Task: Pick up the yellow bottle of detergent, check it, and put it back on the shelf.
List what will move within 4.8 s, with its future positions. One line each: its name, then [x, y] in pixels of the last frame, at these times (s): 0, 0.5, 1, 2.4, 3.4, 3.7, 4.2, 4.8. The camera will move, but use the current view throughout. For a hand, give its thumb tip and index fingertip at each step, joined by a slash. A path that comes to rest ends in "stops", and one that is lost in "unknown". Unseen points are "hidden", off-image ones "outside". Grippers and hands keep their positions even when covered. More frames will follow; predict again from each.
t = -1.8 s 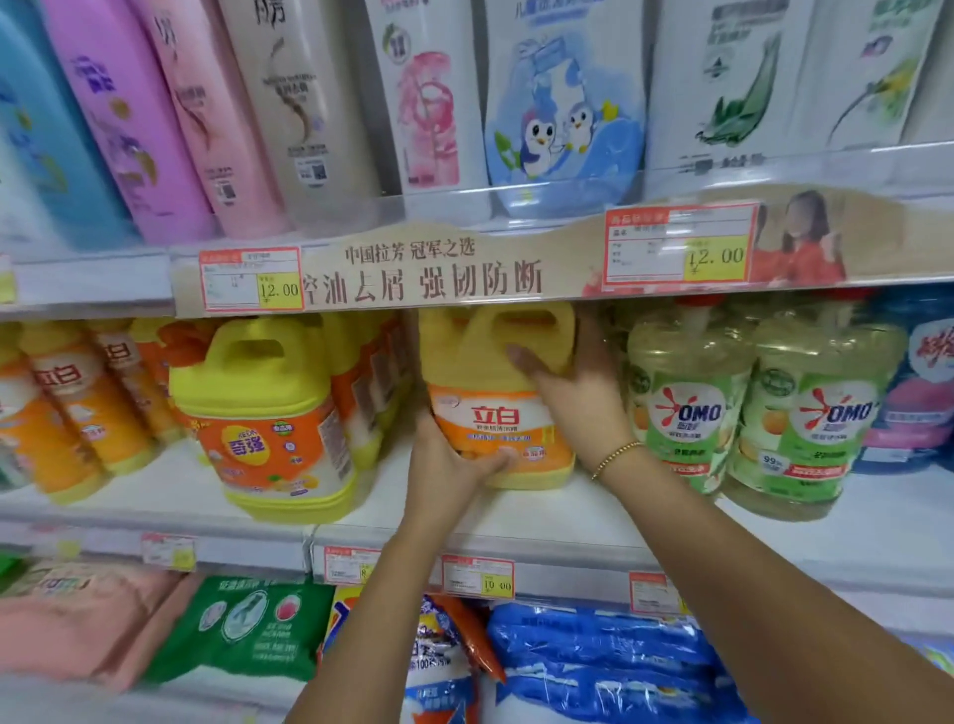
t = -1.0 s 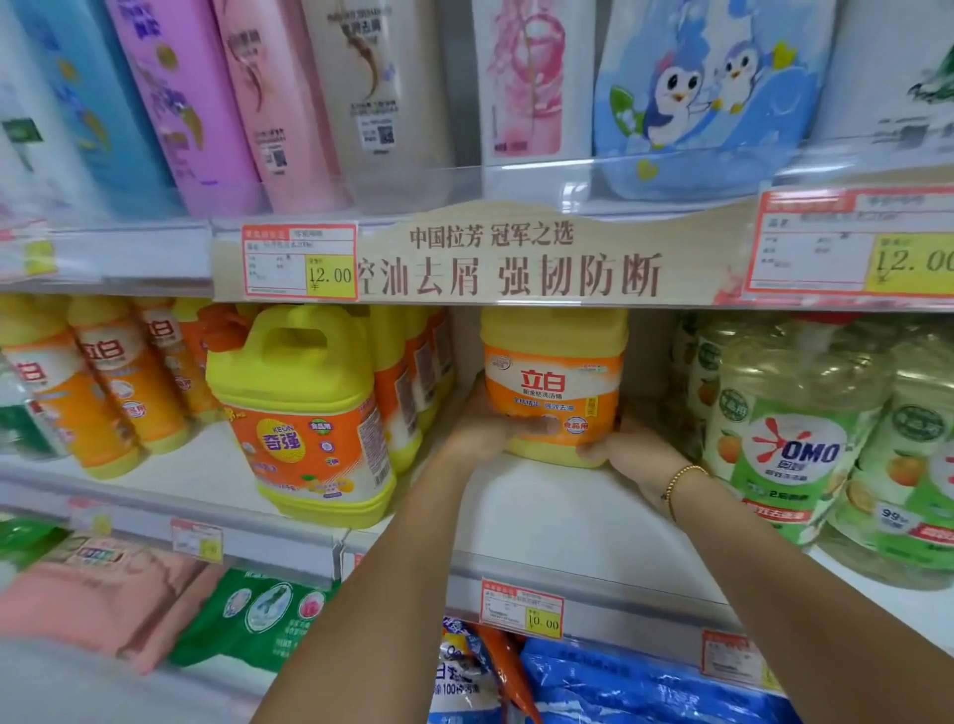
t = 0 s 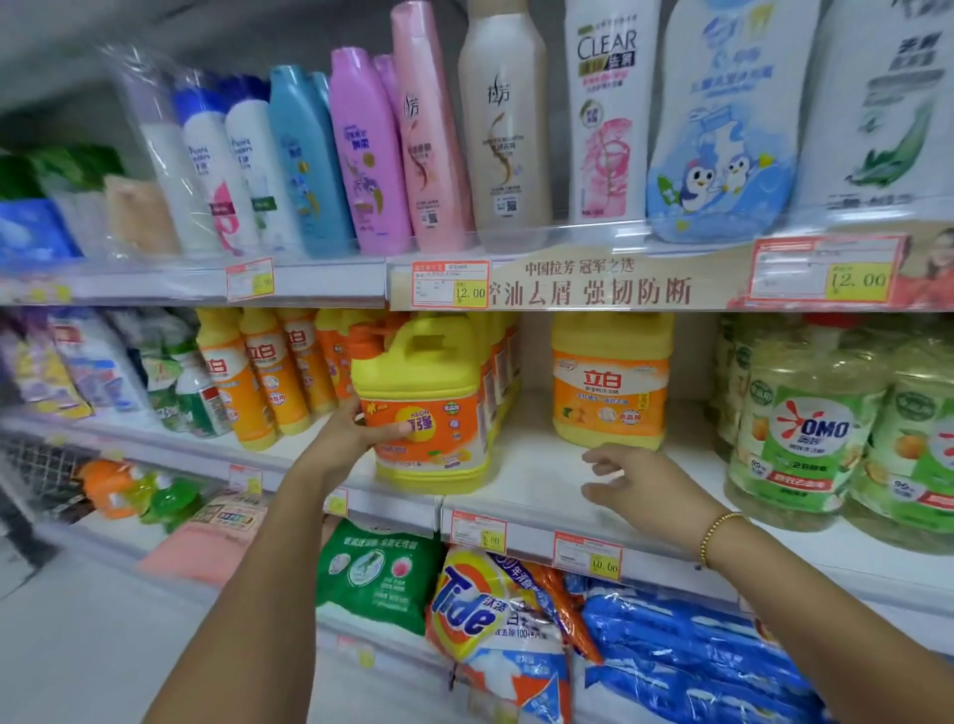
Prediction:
yellow Keon detergent jug with orange pump: [426, 406] [521, 440] outside hidden hidden hidden hidden hidden
left hand: [420, 428]/[394, 387] [504, 488]/[463, 411] outside/[829, 364] unknown
right hand: [577, 484]/[577, 450] [577, 424]/[572, 408] outside unknown

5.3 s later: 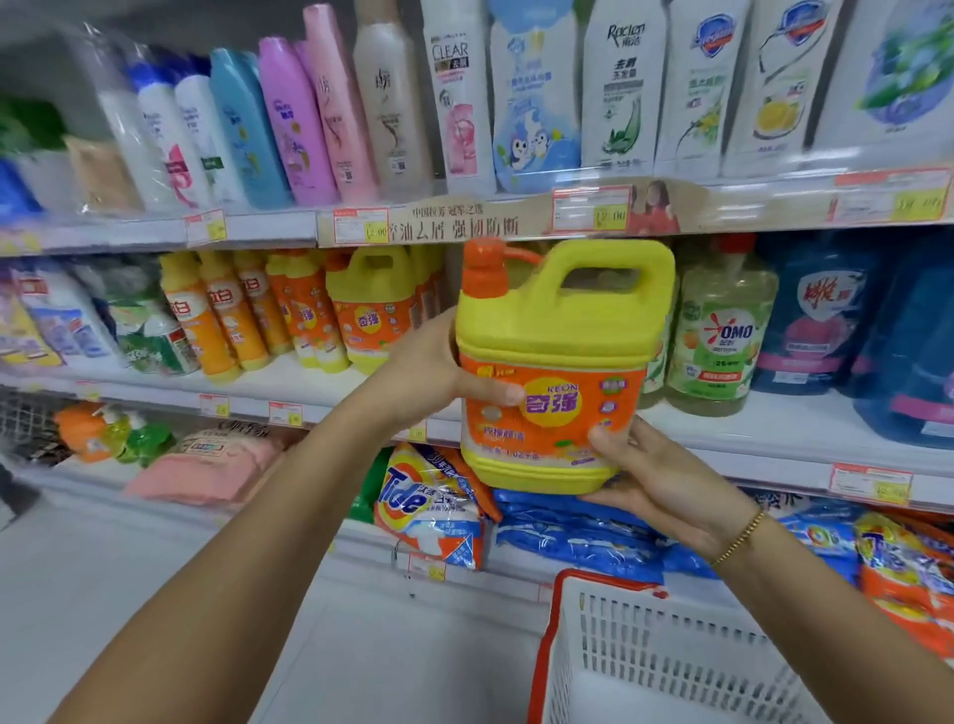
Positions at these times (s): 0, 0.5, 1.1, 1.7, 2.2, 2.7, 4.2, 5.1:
yellow Keon detergent jug with orange pump: hidden [437, 214] [444, 250] [515, 271] stops
yellow Keon detergent jug with orange pump: [376, 309] [376, 309] [376, 309] [385, 314] [419, 343] [531, 330] [805, 178] [757, 198]
left hand: [533, 399]/[514, 334] [465, 358]/[451, 302] [486, 330]/[480, 302] [381, 322]/[367, 306] [413, 378]/[389, 336] [496, 396]/[474, 308] [720, 249]/[668, 187] [687, 312]/[625, 234]
right hand: [588, 426]/[567, 407] [506, 352]/[511, 331] [517, 359]/[542, 314] [483, 397]/[479, 359] [475, 408]/[489, 352] [552, 390]/[578, 331] [800, 342]/[815, 266] [923, 349]/[870, 233]

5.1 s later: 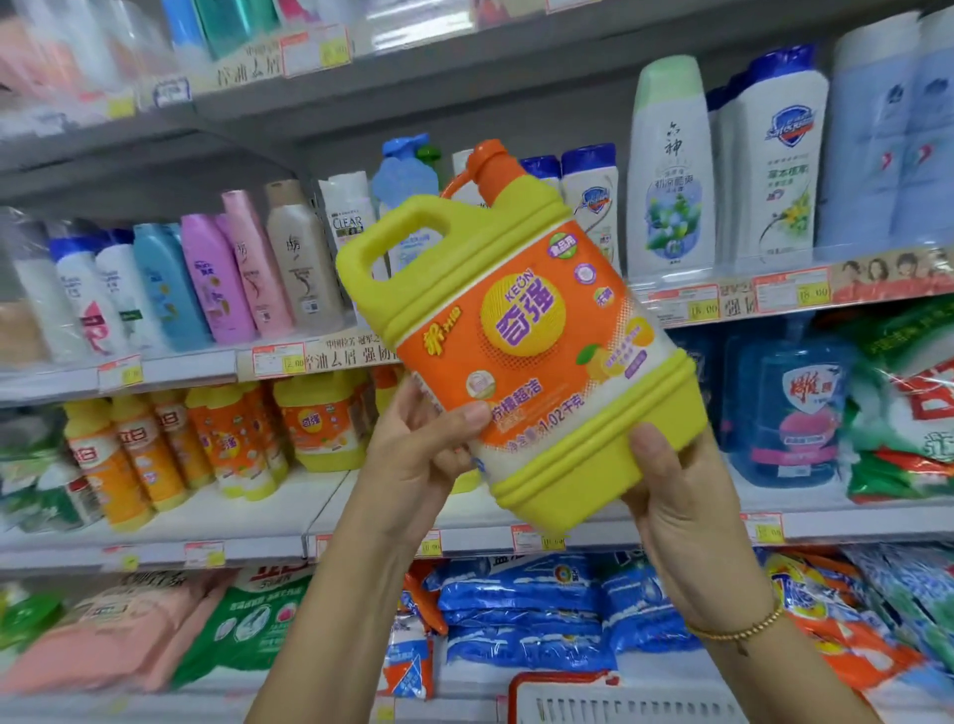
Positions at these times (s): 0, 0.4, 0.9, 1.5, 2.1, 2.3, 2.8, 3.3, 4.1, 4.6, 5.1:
yellow Keon detergent jug with orange pump: [525, 351] [518, 349] [519, 335] [461, 443] [411, 492] [410, 535] outside outside outside stops
left hand: [500, 427]/[479, 360] [487, 387]/[478, 347] [470, 368]/[478, 347] [413, 421]/[428, 428] [372, 525]/[385, 469] [405, 589]/[379, 509] outside/[397, 692] outside [330, 446]/[309, 435] [325, 440]/[306, 418] [320, 476]/[295, 439]
right hand: [638, 437]/[631, 350] [545, 479]/[586, 361] [541, 481]/[570, 401] [514, 470]/[497, 468] [476, 606]/[463, 559] [464, 629]/[466, 581] [476, 685]/[474, 628] outside/[441, 720] [363, 500]/[387, 510] [365, 497]/[386, 513] [357, 491]/[367, 467]

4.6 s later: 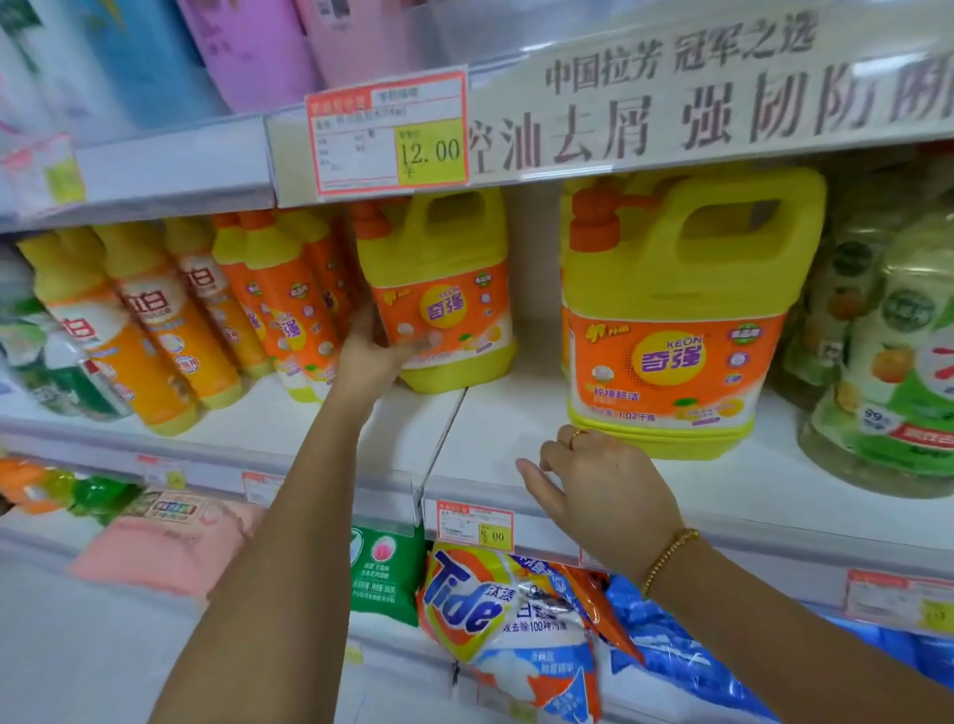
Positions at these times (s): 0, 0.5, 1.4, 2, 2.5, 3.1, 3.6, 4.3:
yellow Keon detergent jug with orange pump: [443, 294] [451, 349] hidden hidden hidden hidden hidden hidden
left hand: [443, 338]/[405, 296] [451, 415]/[401, 340] unknown
right hand: [525, 455]/[554, 478] [518, 451]/[528, 401] unknown

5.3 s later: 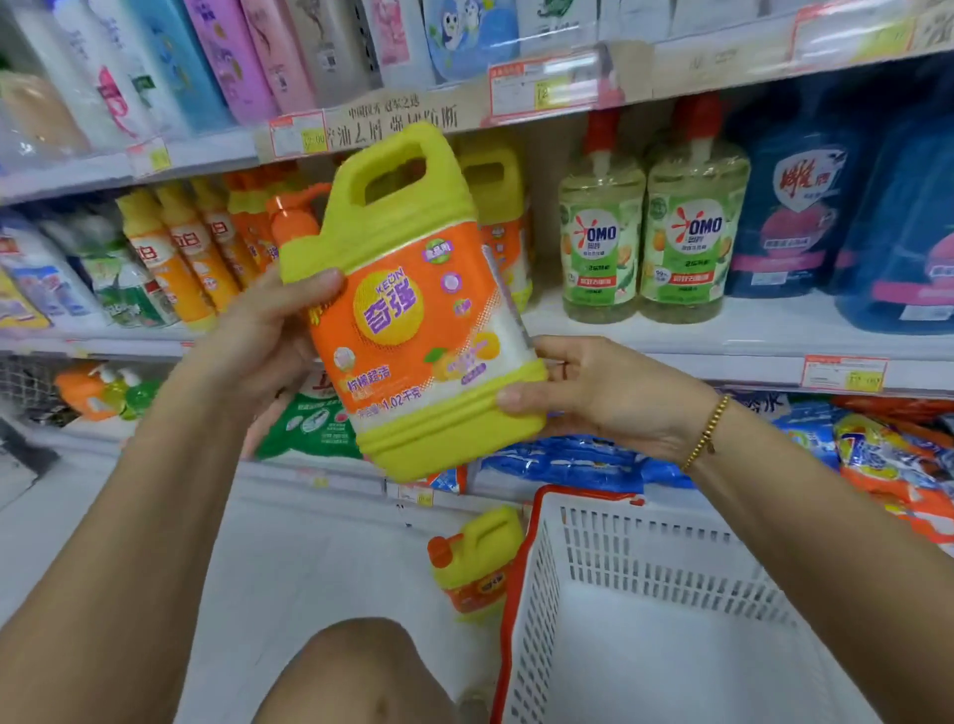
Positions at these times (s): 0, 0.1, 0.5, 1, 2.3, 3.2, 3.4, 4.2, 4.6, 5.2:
yellow Keon detergent jug with orange pump: [417, 313] [405, 329] [351, 506] [399, 560] stops
yellow Keon detergent jug with orange pump: [376, 228] [376, 228] [376, 228] [376, 228] [376, 228] [380, 217] [371, 226] [365, 272] [469, 100] [590, 141]
left hand: [349, 283]/[372, 252] [358, 317]/[350, 254] [330, 503]/[313, 445] [395, 561]/[374, 523] [381, 272]/[366, 264] [388, 248]/[367, 230] [374, 266]/[346, 233] [312, 327]/[297, 251] [490, 252]/[418, 148] [557, 172]/[534, 182]
right hand: [500, 397]/[485, 373] [483, 449]/[467, 401] [441, 494]/[443, 484] [500, 533]/[488, 518] [398, 316]/[426, 322] [406, 310]/[428, 326] [404, 305]/[421, 310] [402, 313]/[423, 280] [568, 205]/[643, 14] [620, 281]/[614, 221]

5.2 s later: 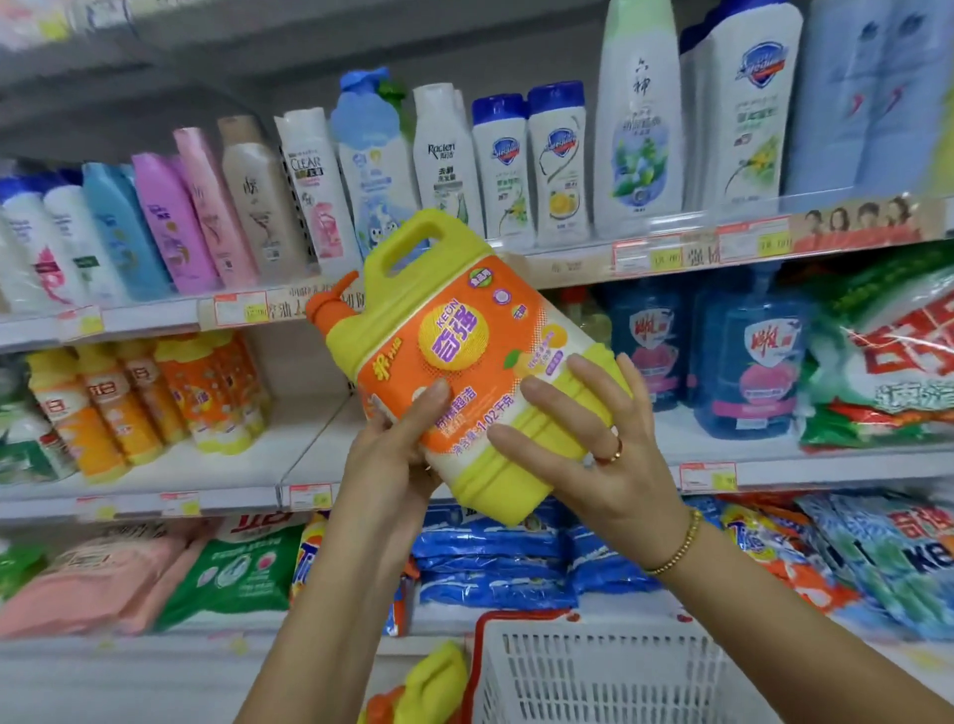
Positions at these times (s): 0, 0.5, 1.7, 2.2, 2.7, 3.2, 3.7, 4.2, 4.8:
yellow Keon detergent jug with orange pump: [477, 370] [434, 349] [341, 303] [402, 412] [393, 447] [279, 413] [271, 397] [317, 366] [335, 357]
left hand: [458, 388]/[445, 366] [417, 410]/[380, 371] [245, 339]/[332, 290] [358, 415]/[385, 410] [348, 451]/[371, 427] [289, 485]/[265, 428] [278, 441]/[246, 398] [321, 378]/[319, 360] [338, 377]/[325, 368]
right hand: [515, 446]/[501, 416] [448, 408]/[498, 352] [403, 492]/[435, 334] [486, 420]/[463, 420] [463, 423]/[446, 436] [344, 480]/[342, 417] [390, 449]/[406, 454] [392, 449]/[411, 457] [395, 443]/[410, 451]

